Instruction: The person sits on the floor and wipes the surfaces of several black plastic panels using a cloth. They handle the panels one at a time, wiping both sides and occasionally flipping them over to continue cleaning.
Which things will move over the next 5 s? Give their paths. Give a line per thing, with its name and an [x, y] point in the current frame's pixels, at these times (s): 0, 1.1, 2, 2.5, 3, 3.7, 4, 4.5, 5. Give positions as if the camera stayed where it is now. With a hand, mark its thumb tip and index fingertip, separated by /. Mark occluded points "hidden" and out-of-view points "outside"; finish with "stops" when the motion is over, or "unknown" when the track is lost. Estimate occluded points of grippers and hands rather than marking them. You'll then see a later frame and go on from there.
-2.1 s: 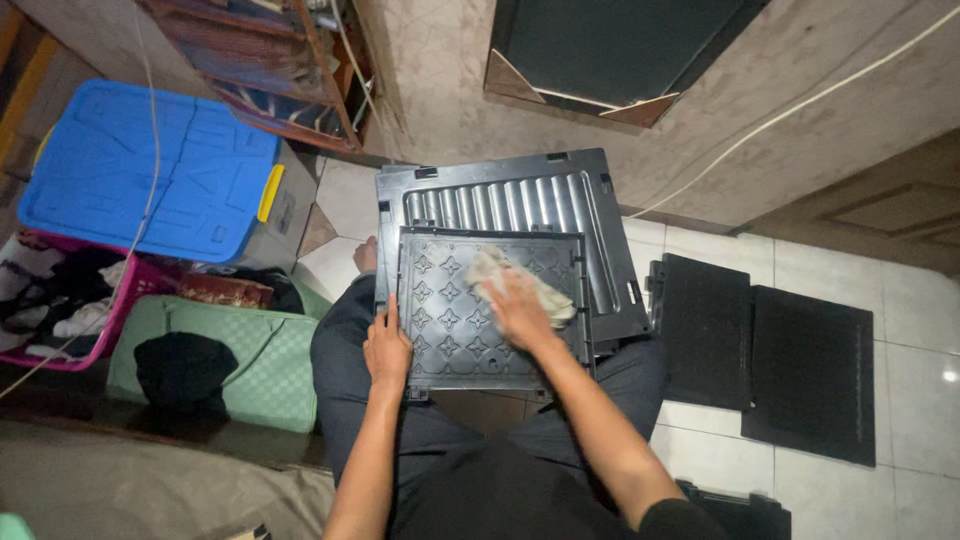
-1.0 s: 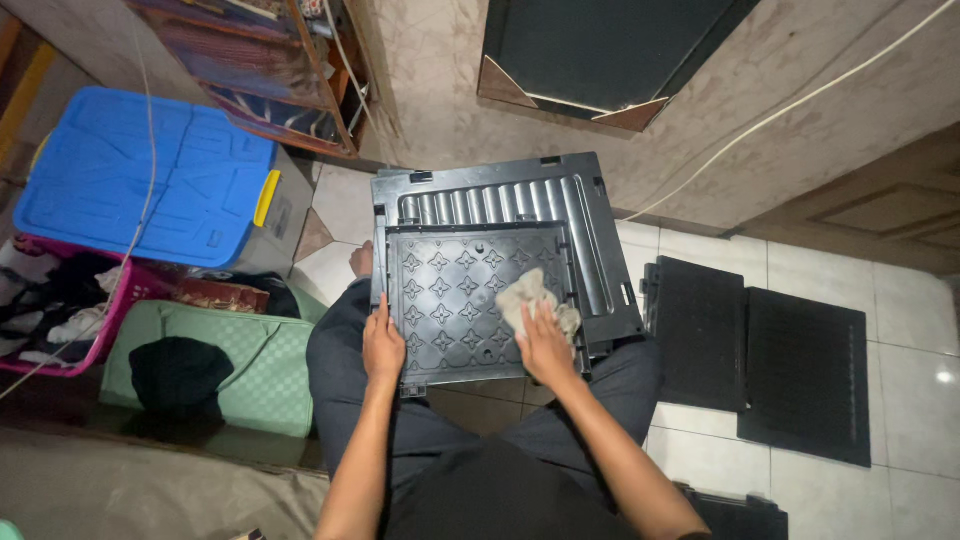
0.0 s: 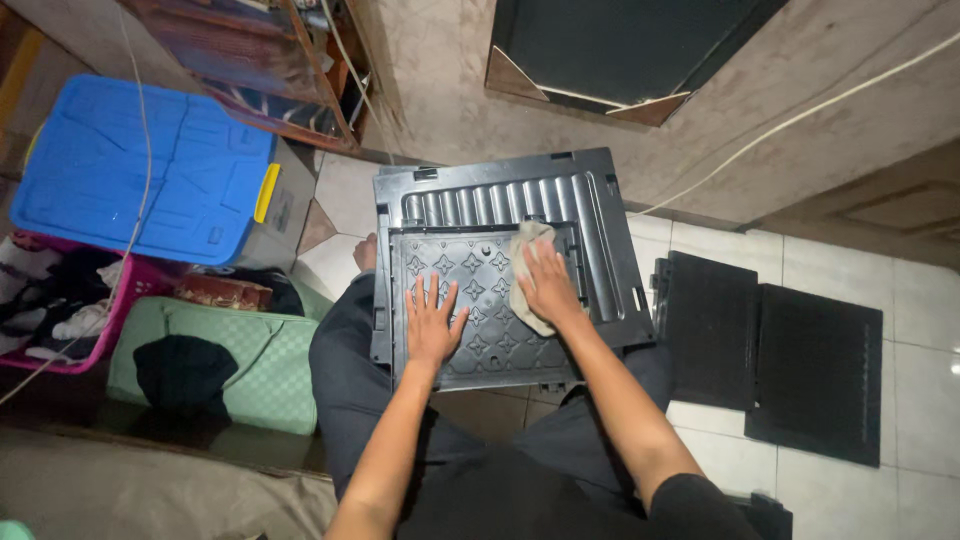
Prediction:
beige cleaning cloth: [534, 276] [539, 302] [509, 309] [506, 304] [515, 288] [478, 295] [451, 283] [531, 262] [446, 297]
small black panel with star pattern: [487, 306] [489, 304] [487, 297] [486, 301] [487, 296] [493, 300] [491, 298] [485, 290] [488, 287]
left hand: [466, 312]/[455, 283] [465, 311]/[441, 275] [457, 305]/[443, 275] [451, 315]/[450, 290] [450, 309]/[447, 284] [408, 305]/[388, 280] [397, 310]/[385, 279] [394, 306]/[383, 274] [391, 291]/[386, 274]
right hand: [517, 278]/[524, 245] [511, 313]/[523, 281] [488, 328]/[480, 306] [473, 324]/[478, 281] [485, 300]/[492, 264] [451, 316]/[459, 271] [436, 299]/[432, 271] [510, 262]/[527, 233] [413, 332]/[408, 295]

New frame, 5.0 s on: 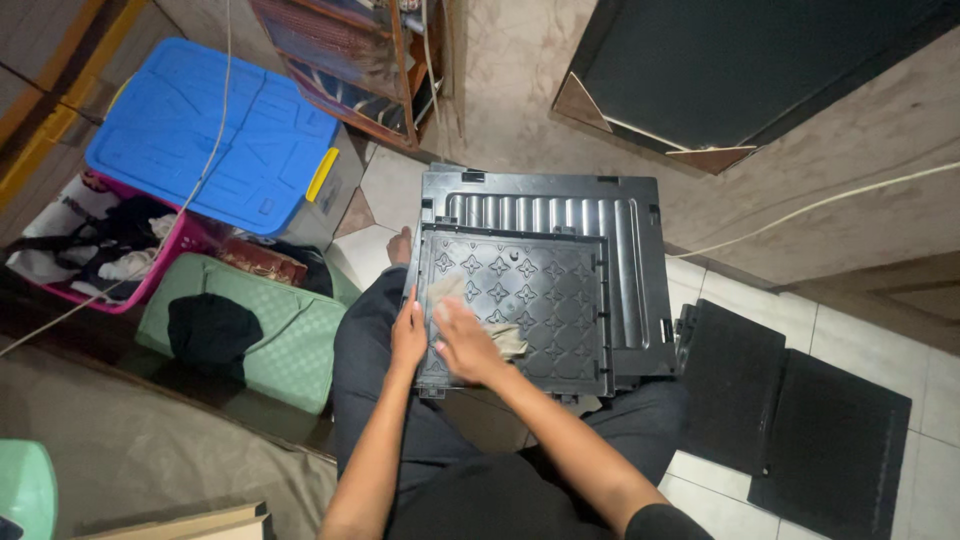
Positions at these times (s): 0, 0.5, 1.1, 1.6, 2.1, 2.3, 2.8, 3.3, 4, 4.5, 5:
beige cleaning cloth: [474, 318] [535, 306] [501, 296] [527, 318] [466, 275] [461, 337] [443, 332] [489, 300] [545, 339] [533, 326] [557, 274]
left hand: [417, 305]/[413, 287] [413, 308]/[409, 289] [413, 311]/[408, 293] [411, 311]/[405, 294] [415, 314]/[411, 297] [414, 304]/[413, 288] [411, 300]/[412, 285] [418, 303]/[409, 288] [492, 332]/[482, 297] stops
right hand: [437, 348]/[437, 311] [532, 309]/[536, 282] [497, 311]/[474, 278] [503, 326]/[506, 294] [439, 292]/[438, 262] [433, 354]/[423, 331] [437, 344]/[423, 329] [478, 310]/[485, 273] [525, 375]/[538, 335] [515, 358]/[529, 316] [543, 291]/[560, 255]

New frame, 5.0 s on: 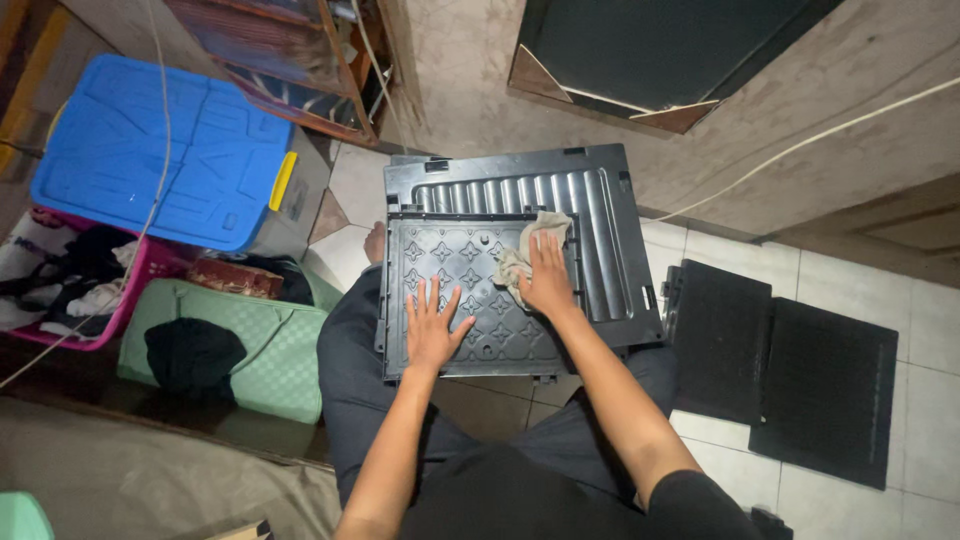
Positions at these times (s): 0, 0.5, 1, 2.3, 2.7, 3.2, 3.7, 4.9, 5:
beige cleaning cloth: [533, 255] [527, 333] [524, 285] [522, 319] [518, 264] [522, 326] [518, 281] [533, 252] [530, 239]
right hand: [520, 273]/[534, 235] [534, 362]/[535, 338] [500, 316]/[516, 276] [513, 347]/[528, 309] [499, 287]/[538, 231] [520, 353]/[534, 332] [520, 299]/[525, 262] [514, 268]/[528, 237] [508, 252]/[526, 222]

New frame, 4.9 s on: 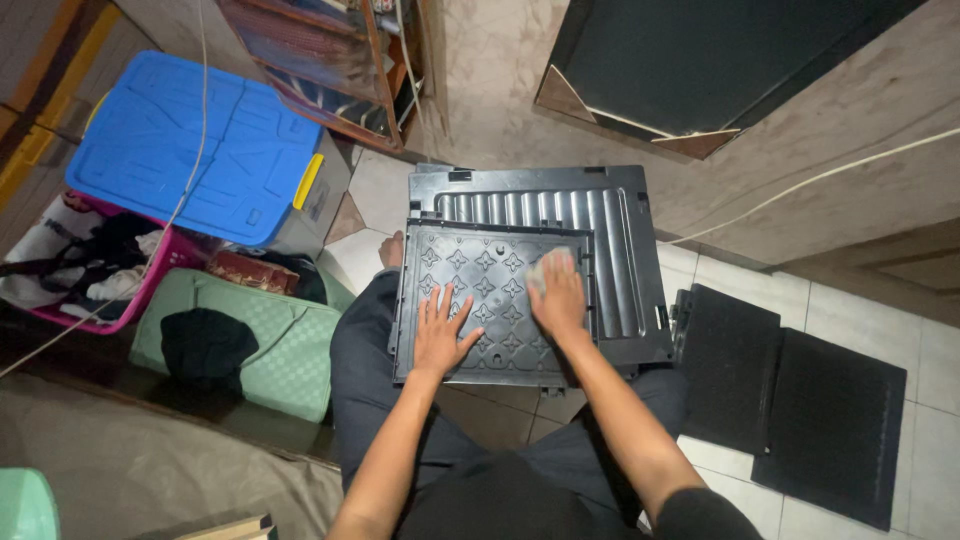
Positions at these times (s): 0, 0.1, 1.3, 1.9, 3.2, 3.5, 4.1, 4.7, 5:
beige cleaning cloth: [550, 270] [549, 257] [595, 423] [678, 435] hidden [638, 380] [638, 380] hidden hidden
small black panel with star pattern: [495, 305] [495, 305] [503, 326] [529, 335] [628, 409] [762, 451] outside outside outside
left hand: [481, 330]/[470, 296] [482, 331]/[471, 295] [395, 352]/[396, 348] [401, 360]/[408, 350] [503, 386]/[503, 383] [647, 390]/[641, 381] outside outside outside
right hand: [528, 284]/[544, 256] [524, 269]/[544, 241] [593, 401]/[604, 391] [744, 367]/[735, 364] [756, 442]/[740, 429] [882, 532]/[907, 529] outside outside outside

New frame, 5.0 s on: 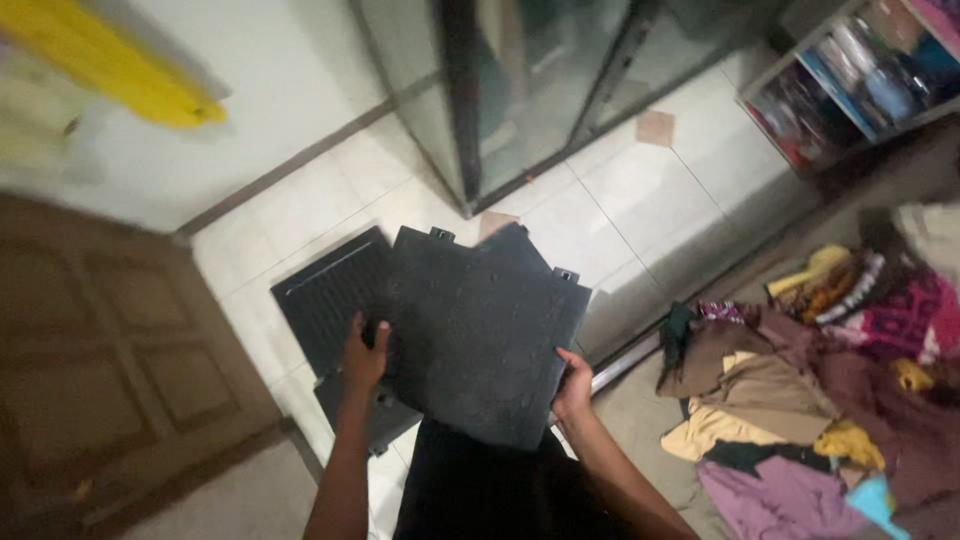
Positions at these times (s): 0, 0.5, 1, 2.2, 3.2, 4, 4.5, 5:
small black panel with star pattern: [483, 337] [527, 263] [526, 247] [421, 297] stops
left hand: [387, 324]/[359, 314] [448, 261]/[428, 258] [460, 249]/[454, 244] [470, 302]/[453, 298] [374, 490]/[363, 486] outside outside outside
right hand: [563, 351]/[544, 343] [547, 321]/[556, 327] [541, 291]/[549, 299] [503, 317]/[509, 308] [378, 438]/[369, 433] [385, 487]/[380, 488] [351, 500]/[348, 500] outside

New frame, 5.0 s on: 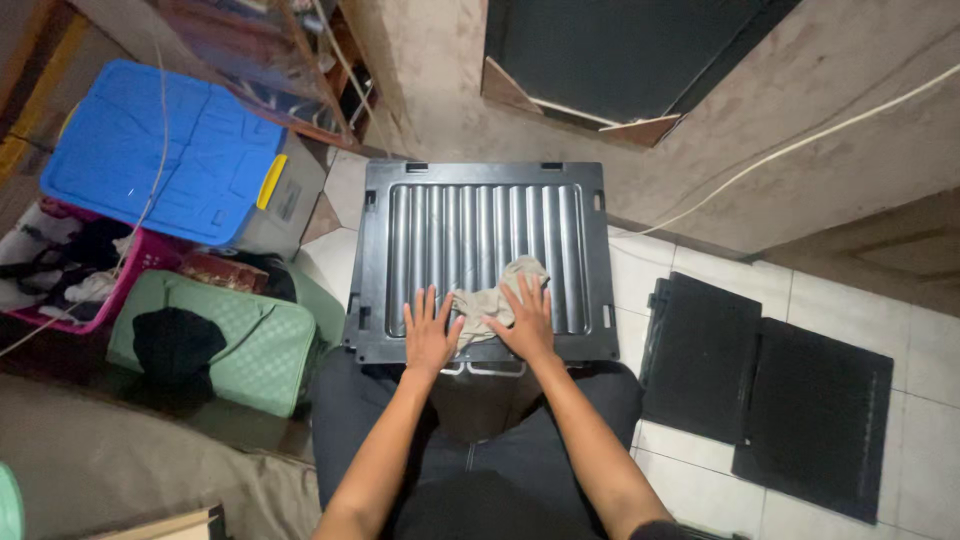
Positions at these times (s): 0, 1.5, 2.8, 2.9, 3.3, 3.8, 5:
beige cleaning cloth: [497, 301] [568, 386] [447, 302] [485, 266] [376, 300] [533, 245] [412, 434]
large black ribbed panel: [485, 260] [477, 351] [452, 361] [462, 355] [479, 360] [457, 346] [486, 361]
left hand: [462, 322]/[449, 294] [372, 403]/[333, 401] [409, 344]/[396, 318] [402, 336]/[389, 317] [356, 326]/[342, 316] [328, 312]/[317, 309] [412, 335]/[408, 317]
right hand: [486, 322]/[503, 286] [601, 380]/[618, 389] [433, 316]/[451, 310] [471, 273]/[481, 253] [357, 328]/[348, 300] [539, 258]/[539, 244] [416, 493]/[393, 455]

